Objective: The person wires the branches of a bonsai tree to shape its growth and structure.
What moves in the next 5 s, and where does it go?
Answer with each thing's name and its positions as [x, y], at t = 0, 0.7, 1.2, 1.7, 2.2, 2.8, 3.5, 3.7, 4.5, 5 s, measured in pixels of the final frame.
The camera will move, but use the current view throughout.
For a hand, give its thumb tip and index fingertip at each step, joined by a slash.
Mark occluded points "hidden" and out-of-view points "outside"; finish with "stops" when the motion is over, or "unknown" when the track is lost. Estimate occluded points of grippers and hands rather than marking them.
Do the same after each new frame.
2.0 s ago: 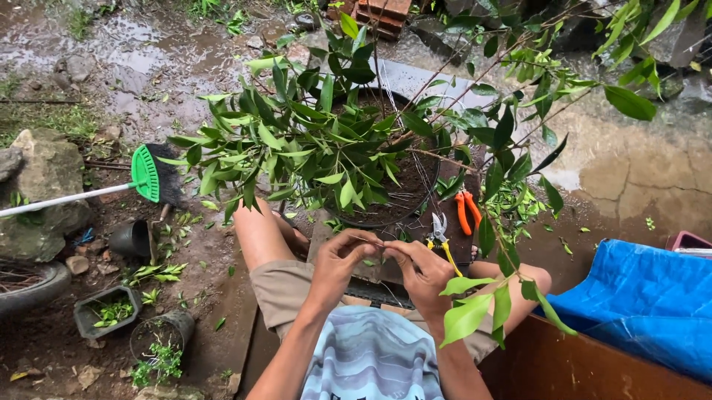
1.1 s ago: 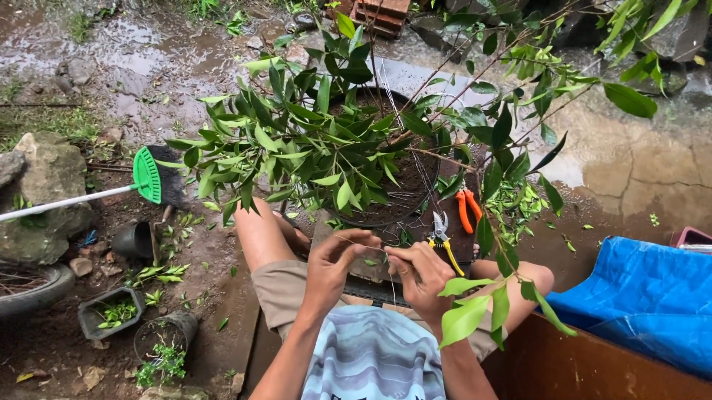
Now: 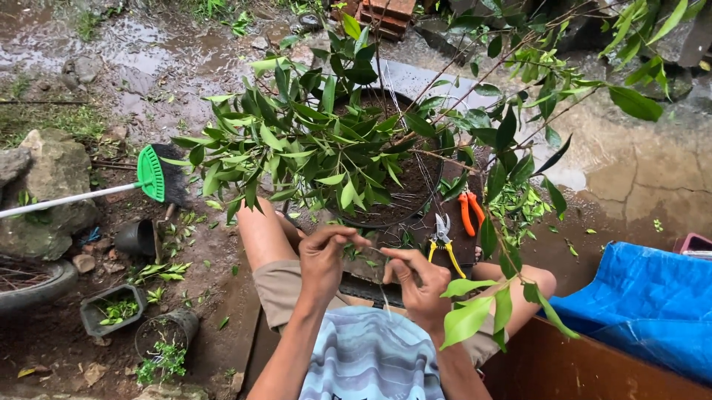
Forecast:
thin silver bonsai wire: [378, 253] [383, 261] [386, 260] [384, 249] [380, 249] [384, 246] [393, 241] stops
left hand: [345, 236]/[352, 230] [368, 243]/[374, 235] [372, 248]/[379, 241] [376, 247]/[381, 249] [368, 237]/[374, 244] [356, 232]/[364, 238] [371, 238]/[382, 243] [371, 234]/[382, 243] [372, 240]/[381, 234] [381, 245]/[387, 238]
right hand: [390, 262]/[383, 250] [394, 262]/[384, 252] [391, 265]/[382, 255] [393, 255]/[377, 251] [391, 255]/[383, 251] [397, 251]/[390, 245] [403, 246]/[398, 240] [400, 245]/[396, 234] [406, 250]/[400, 231] [406, 250]/[398, 237]

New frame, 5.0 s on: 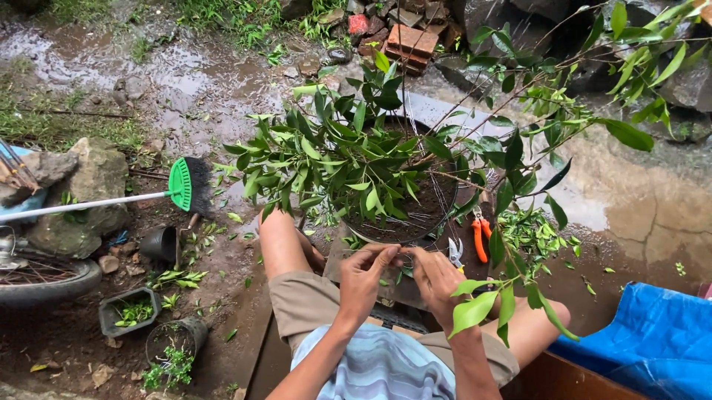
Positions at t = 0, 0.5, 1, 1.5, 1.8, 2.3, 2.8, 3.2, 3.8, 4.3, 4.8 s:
thin silver bonsai wire: [404, 251] [399, 257] [405, 266] [404, 256] [407, 258] [403, 254] [409, 254] [405, 254] [406, 255] [414, 251] [411, 250]
left hand: [394, 253]/[400, 248] [386, 251]/[392, 247] [383, 251]/[390, 246] [382, 251]/[390, 244] [383, 253]/[392, 246] [383, 255]/[391, 248] [387, 253]/[396, 248] [387, 253]/[395, 246] [379, 248]/[391, 245] [382, 254]/[398, 249] [384, 252]/[399, 245]
right hand: [417, 260]/[411, 247] [414, 272]/[406, 256] [415, 271]/[406, 261] [415, 265]/[411, 254] [417, 268]/[409, 254] [413, 264]/[408, 254] [422, 263]/[413, 247] [413, 263]/[405, 252] [412, 261]/[409, 254] [426, 253]/[422, 250] [418, 261]/[412, 253]

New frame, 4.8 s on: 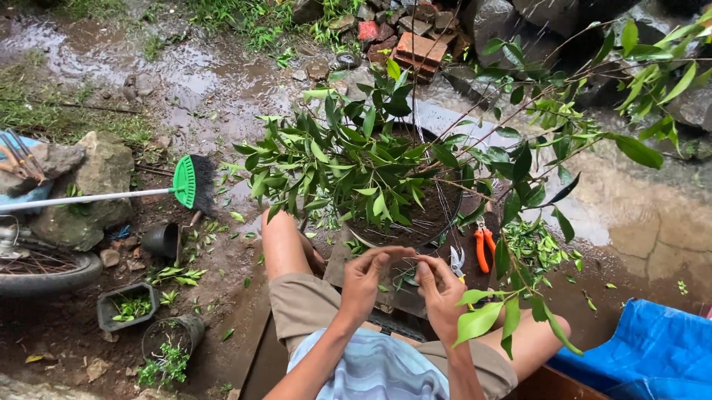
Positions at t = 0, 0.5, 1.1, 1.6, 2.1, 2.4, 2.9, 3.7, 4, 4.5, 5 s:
thin silver bonsai wire: [414, 257] [409, 255] [402, 262] [382, 262] [368, 273] [365, 270] [373, 264] [368, 263] [360, 273] [376, 272] [371, 273]
left hand: [388, 257]/[403, 251] [380, 251]/[394, 248] [389, 255]/[397, 253] [366, 248]/[372, 239] [345, 234]/[352, 233] [332, 231]/[339, 228] [362, 247]/[369, 240] [331, 234]/[339, 227] [329, 232]/[337, 226] [380, 262]/[383, 245] [355, 250]/[367, 247]
right hand: [420, 268]/[414, 259] [417, 267]/[416, 254] [404, 273]/[403, 262] [391, 281]/[389, 265] [380, 291]/[374, 277] [379, 288]/[371, 272] [381, 276]/[376, 266] [380, 282]/[374, 274] [376, 292]/[365, 283] [383, 283]/[378, 274] [382, 292]/[375, 279]

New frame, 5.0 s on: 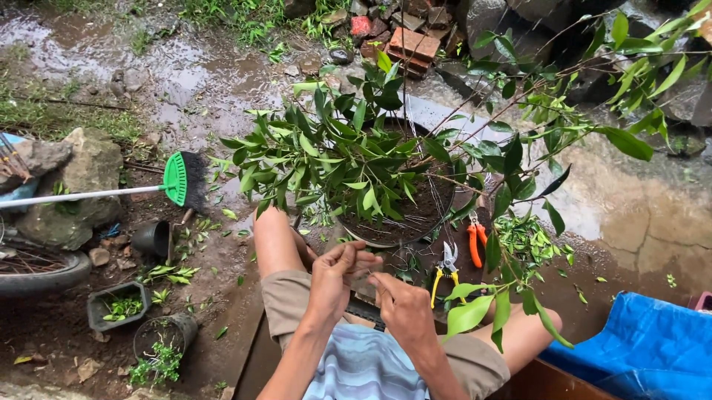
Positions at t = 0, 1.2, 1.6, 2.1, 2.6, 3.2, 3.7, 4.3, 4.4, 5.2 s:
thin silver bonsai wire: [366, 270] [364, 273] [357, 275] [356, 275] [353, 273] [362, 276] [359, 272] [361, 271] [359, 270] [344, 256]
left hand: [350, 247]/[363, 244] [342, 240]/[358, 238] [332, 245]/[343, 245] [329, 242]/[336, 241] [321, 237]/[331, 237] [339, 247]/[353, 236] [338, 252]/[350, 249] [335, 247]/[346, 243] [334, 247]/[345, 243] [300, 228]/[306, 223]
right hand: [378, 289]/[370, 276] [383, 289]/[375, 273] [376, 290]/[365, 281] [381, 305]/[367, 278] [384, 301]/[365, 276] [377, 298]/[372, 281] [380, 297]/[370, 278] [380, 287]/[371, 281] stops

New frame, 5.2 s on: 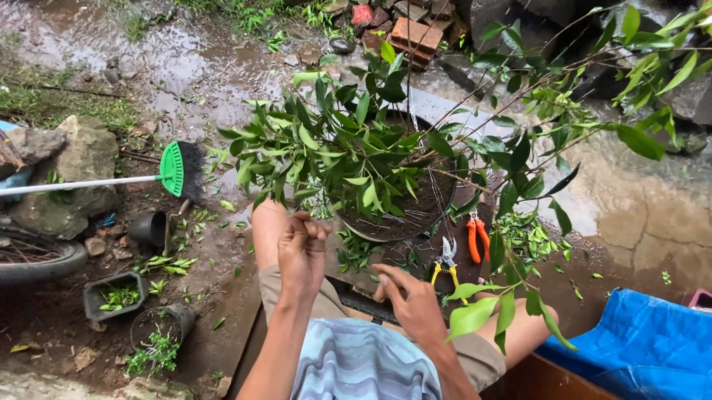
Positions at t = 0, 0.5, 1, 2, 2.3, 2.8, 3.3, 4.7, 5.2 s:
thin silver bonsai wire: [343, 249] [341, 242] [340, 248] [350, 260] [346, 258] [331, 254] [328, 249] [321, 241] [305, 232]
left hand: [298, 220]/[304, 215] [302, 216]/[303, 210] [302, 218]/[302, 209] [310, 225]/[323, 224] [306, 220]/[316, 224] [274, 204]/[282, 204] [266, 202]/[267, 202] [329, 240]/[350, 233] [312, 235]/[328, 231]
right hand: [381, 281]/[373, 266] [376, 271]/[368, 255] [375, 278]/[367, 264] [382, 288]/[376, 271] [382, 292]/[375, 276] [391, 299]/[385, 286] [398, 297]/[389, 283] [392, 275]/[381, 260] [390, 268]/[386, 252]

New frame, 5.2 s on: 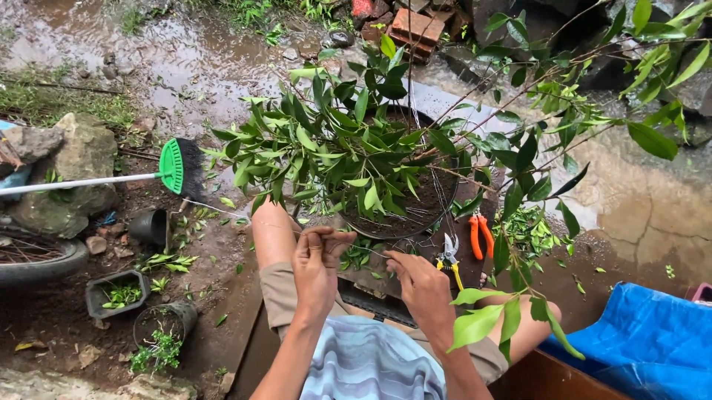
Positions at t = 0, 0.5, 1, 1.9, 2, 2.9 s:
thin silver bonsai wire: [306, 231] [302, 230] [304, 228] [309, 238] [309, 238] [309, 264]
left hand: [313, 234]/[329, 230] [309, 232]/[326, 227] [315, 232]/[332, 227] [315, 235]/[332, 233] [314, 235]/[330, 232] [271, 212]/[272, 206]
right hand: [393, 268]/[389, 251] [389, 271]/[383, 257] [395, 267]/[382, 249] [385, 281]/[368, 268] [384, 282]/[366, 271] [364, 309]/[352, 308]

